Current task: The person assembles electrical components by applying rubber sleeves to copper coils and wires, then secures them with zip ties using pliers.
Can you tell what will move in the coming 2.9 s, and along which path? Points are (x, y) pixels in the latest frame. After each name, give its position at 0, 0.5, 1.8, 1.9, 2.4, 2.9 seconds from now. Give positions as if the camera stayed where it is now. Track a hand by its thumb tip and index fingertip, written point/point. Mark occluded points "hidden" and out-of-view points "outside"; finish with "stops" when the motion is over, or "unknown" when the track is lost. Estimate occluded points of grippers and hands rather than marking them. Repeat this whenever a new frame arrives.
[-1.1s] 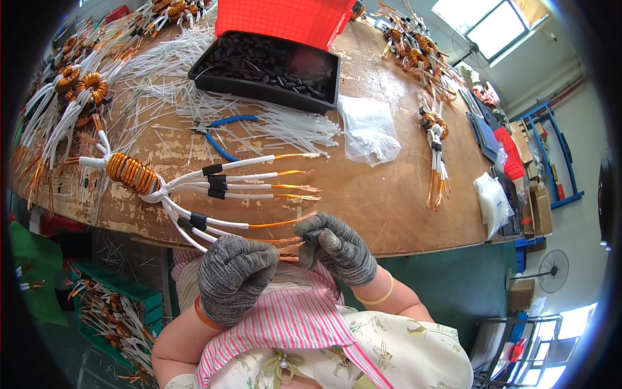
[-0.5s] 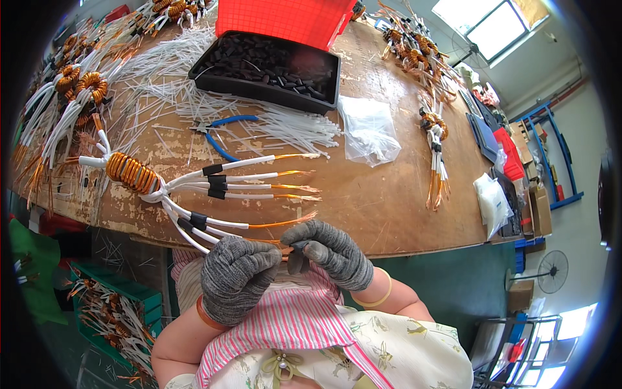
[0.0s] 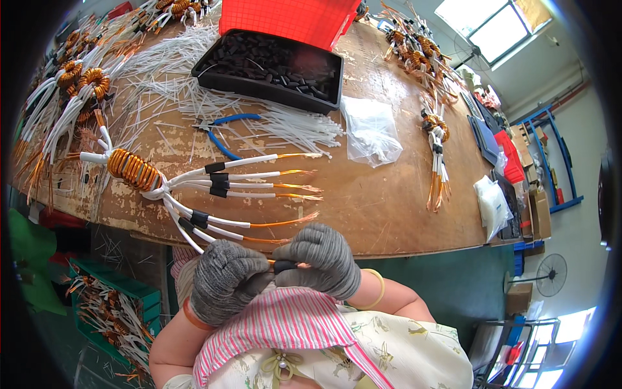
black rubber sleeve: (284, 265) (264, 289) hidden hidden (236, 279) hidden
left hand: (269, 278)/(267, 267) (227, 285)/(231, 275) (219, 270)/(232, 273) (216, 268)/(227, 271) (223, 276)/(238, 265) (220, 266)/(224, 266)
right hand: (281, 281)/(277, 252) (275, 306)/(268, 292) (265, 299)/(261, 286) (265, 303)/(259, 288) (264, 296)/(258, 284) (261, 301)/(257, 291)

